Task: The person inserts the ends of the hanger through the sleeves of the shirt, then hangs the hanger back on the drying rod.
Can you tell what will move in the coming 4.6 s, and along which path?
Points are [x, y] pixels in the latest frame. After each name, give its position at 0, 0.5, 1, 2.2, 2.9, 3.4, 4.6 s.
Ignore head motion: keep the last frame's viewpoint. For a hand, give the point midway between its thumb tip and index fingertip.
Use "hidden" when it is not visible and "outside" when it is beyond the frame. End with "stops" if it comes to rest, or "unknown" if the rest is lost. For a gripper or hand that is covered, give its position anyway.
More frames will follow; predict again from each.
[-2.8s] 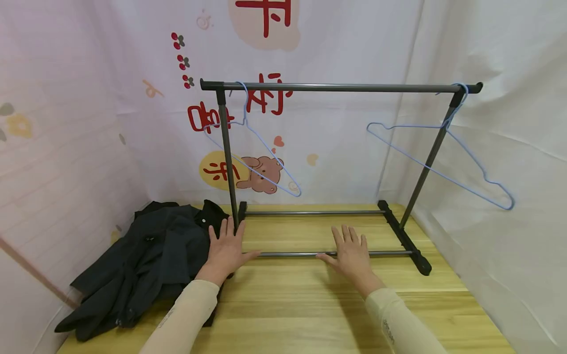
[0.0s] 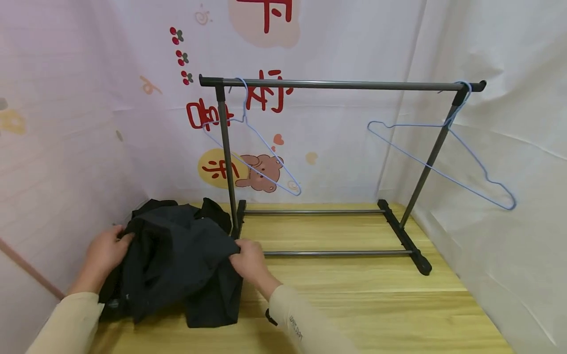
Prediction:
dark gray collared shirt: [175, 264] [220, 255] [223, 268] [338, 246] [286, 269] [287, 270] [294, 267]
left hand: [129, 233] [185, 221] [212, 250] [302, 208] [234, 248] [236, 247] [251, 242]
right hand: [234, 259] [300, 233] [290, 256] [430, 203] [344, 252] [343, 253] [360, 239]

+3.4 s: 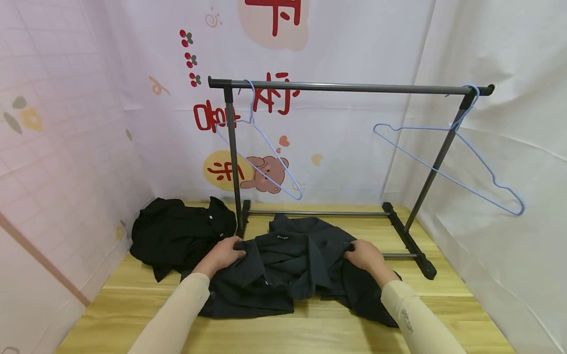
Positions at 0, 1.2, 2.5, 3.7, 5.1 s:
light blue wire hanger: [450, 155] [450, 155] [448, 155] [414, 197] [327, 235]
left hand: [244, 247] [260, 242] [262, 241] [260, 232] [281, 229]
right hand: [349, 252] [367, 238] [470, 148] [440, 196] [348, 225]

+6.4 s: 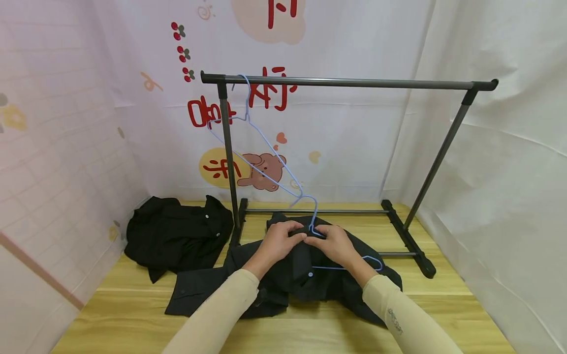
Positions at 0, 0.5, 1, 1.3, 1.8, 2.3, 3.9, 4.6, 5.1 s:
dark gray collared shirt: [301, 274] [299, 267] [297, 263] [299, 262] [298, 259] [297, 259] [294, 254] stops
light blue wire hanger: [317, 248] [328, 244] [334, 242] [339, 241] [341, 239] stops
left hand: [304, 233] [258, 244] [246, 256] [238, 250] [234, 243] [231, 272] [181, 294] [142, 221] unknown
right hand: [309, 240] [328, 239] [333, 235] [340, 234] [344, 233] stops

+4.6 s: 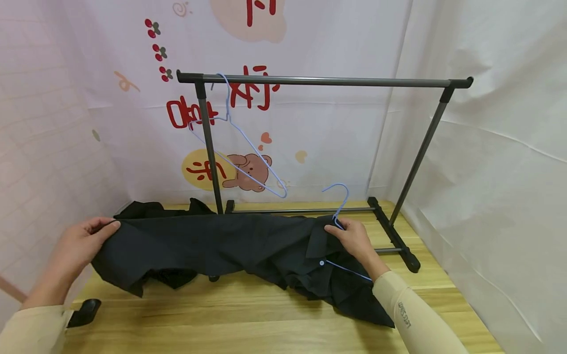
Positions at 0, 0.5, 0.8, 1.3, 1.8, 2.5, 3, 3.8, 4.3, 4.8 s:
dark gray collared shirt: [275, 251] [276, 253] [277, 253] [278, 255] [280, 258] [283, 266] [278, 265] stops
light blue wire hanger: [331, 239] [329, 239] [329, 239] [327, 239] [324, 241] [305, 244] [280, 238] [267, 228] [268, 228] [264, 234]
right hand: [335, 232] [333, 233] [333, 233] [330, 233] [322, 233] [306, 236] [315, 238] [319, 240] [319, 249] [336, 230]

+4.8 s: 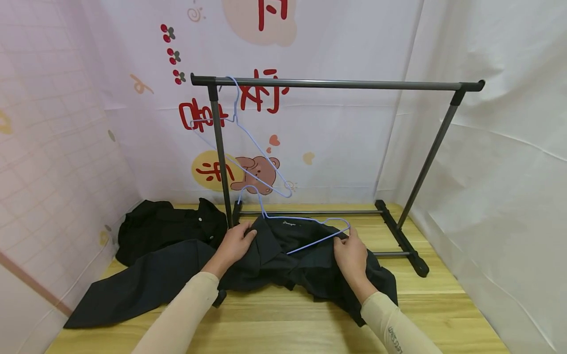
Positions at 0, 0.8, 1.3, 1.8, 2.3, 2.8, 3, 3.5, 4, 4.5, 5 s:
dark gray collared shirt: [285, 262] [284, 259] [284, 257] [286, 252] [284, 257] [287, 259] [291, 262] [294, 260] [298, 252] [293, 258] [293, 259]
light blue wire hanger: [272, 234] [263, 235] [260, 236] [265, 228] [282, 234] [274, 235] [283, 241] [304, 231] [315, 222] [301, 228] [289, 228]
left hand: [254, 235] [253, 227] [252, 227] [257, 218] [276, 223] [268, 224] [275, 228] [249, 235] [225, 229] [260, 213] [265, 222]
right hand: [344, 232] [338, 227] [338, 226] [338, 221] [293, 241] [318, 226] [314, 237] [335, 225] [346, 220] [332, 224] [338, 231]

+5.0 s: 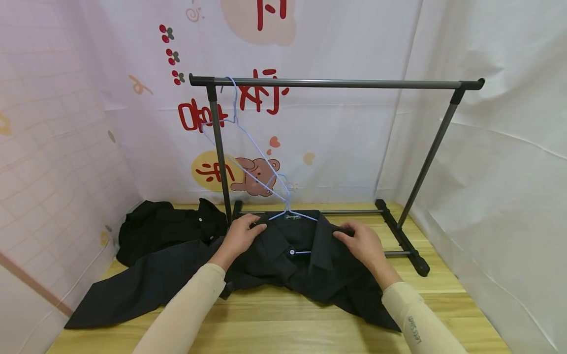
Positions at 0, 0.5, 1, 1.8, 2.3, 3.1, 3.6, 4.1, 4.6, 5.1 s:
dark gray collared shirt: [292, 262] [292, 251] [290, 247] [289, 249] [288, 249] [294, 257] [298, 271] [300, 271] [304, 258] [310, 254]
light blue wire hanger: [289, 230] [280, 219] [274, 211] [274, 214] [274, 214] [283, 218] [293, 230] [301, 232] [328, 220] [344, 219]
left hand: [264, 223] [256, 218] [250, 215] [251, 216] [252, 217] [262, 220] [272, 228] [270, 225] [237, 222] [203, 241]
right hand: [338, 233] [355, 228] [361, 234] [339, 299] [336, 278] [338, 237] [330, 226] [336, 235] [361, 228] [377, 230]

